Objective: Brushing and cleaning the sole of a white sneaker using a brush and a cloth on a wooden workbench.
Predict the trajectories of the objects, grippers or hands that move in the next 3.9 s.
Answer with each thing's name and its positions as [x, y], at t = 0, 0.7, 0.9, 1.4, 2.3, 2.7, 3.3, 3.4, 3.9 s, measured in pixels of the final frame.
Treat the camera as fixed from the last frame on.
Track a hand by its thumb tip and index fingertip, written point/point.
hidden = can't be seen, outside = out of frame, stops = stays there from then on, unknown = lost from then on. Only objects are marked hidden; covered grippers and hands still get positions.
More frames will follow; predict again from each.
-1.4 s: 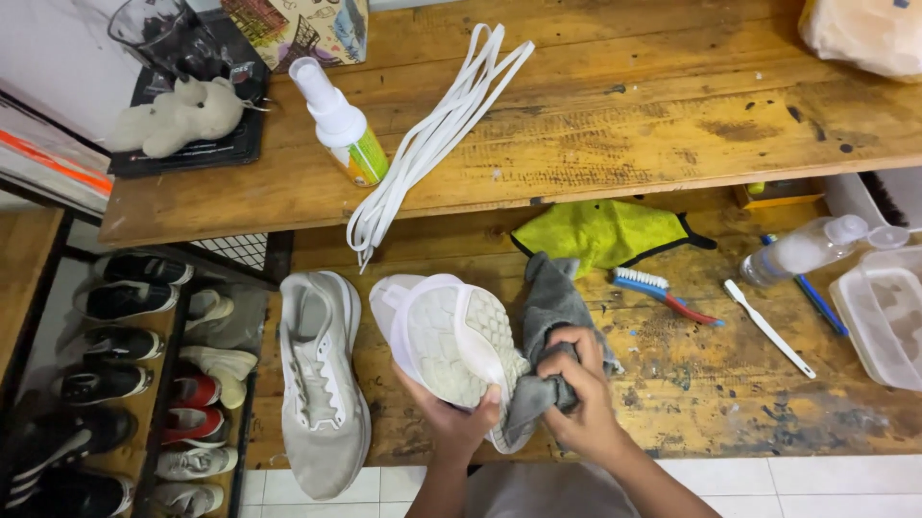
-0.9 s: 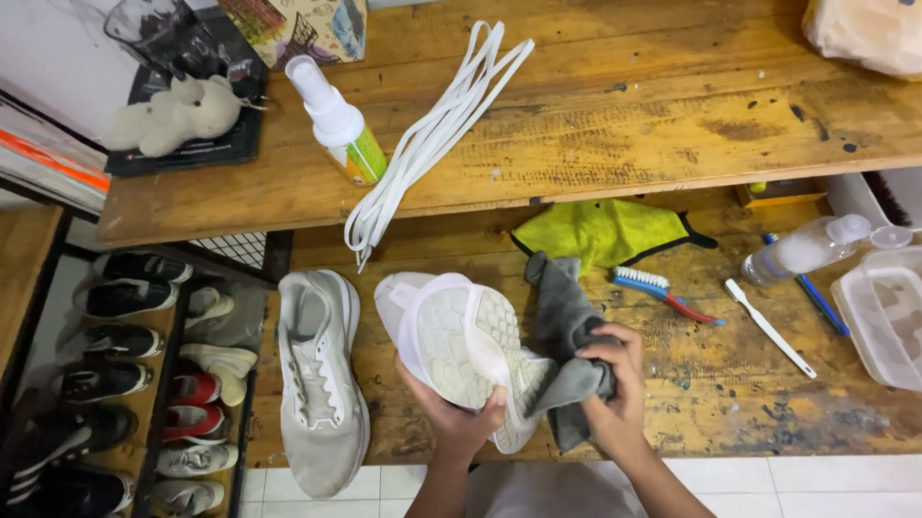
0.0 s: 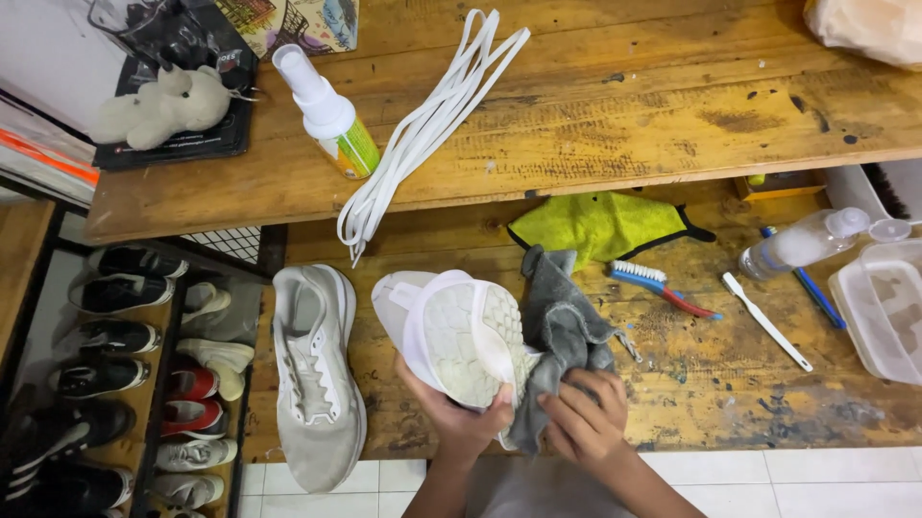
white sneaker: [457, 345] [458, 353] [456, 354] [450, 345] [438, 378] stops
gray cloth: [565, 340] [589, 350] [583, 348] [581, 345] [567, 334] stops
left hand: [504, 389]/[414, 337] [497, 391]/[407, 339] [490, 384]/[396, 333] [476, 370]/[375, 334] [485, 413]/[385, 414] [487, 420]/[394, 422] [455, 398]/[372, 381] [455, 399]/[371, 384] [461, 404]/[377, 389]
right hand: [550, 418]/[545, 397] [726, 372]/[656, 343] [646, 367]/[653, 383] [628, 402]/[624, 389] [543, 396]/[546, 410] [539, 399]/[547, 414] [550, 401]/[544, 386] [548, 395]/[543, 383] [543, 397]/[537, 386]

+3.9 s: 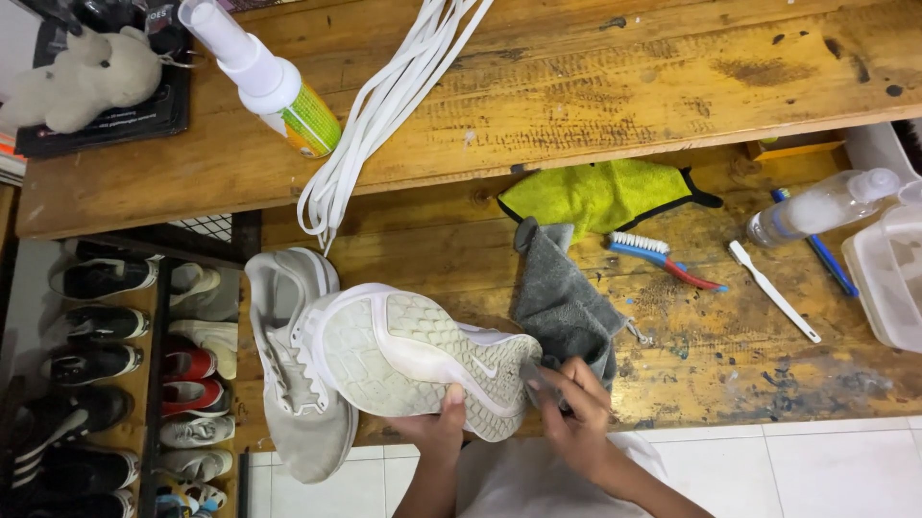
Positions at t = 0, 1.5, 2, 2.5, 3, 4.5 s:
white sneaker: [424, 360] [419, 343] [422, 343] [438, 322] [444, 319] [446, 321]
left hand: [453, 388]/[366, 375] [438, 363]/[345, 346] [440, 366]/[358, 349] [473, 356]/[374, 313] [473, 351]/[387, 304] [480, 357]/[396, 309]
right hand: [537, 380]/[531, 370] [555, 372]/[528, 363] [537, 387]/[517, 380] [540, 387]/[515, 374] [549, 372]/[529, 362] [535, 382]/[522, 376]

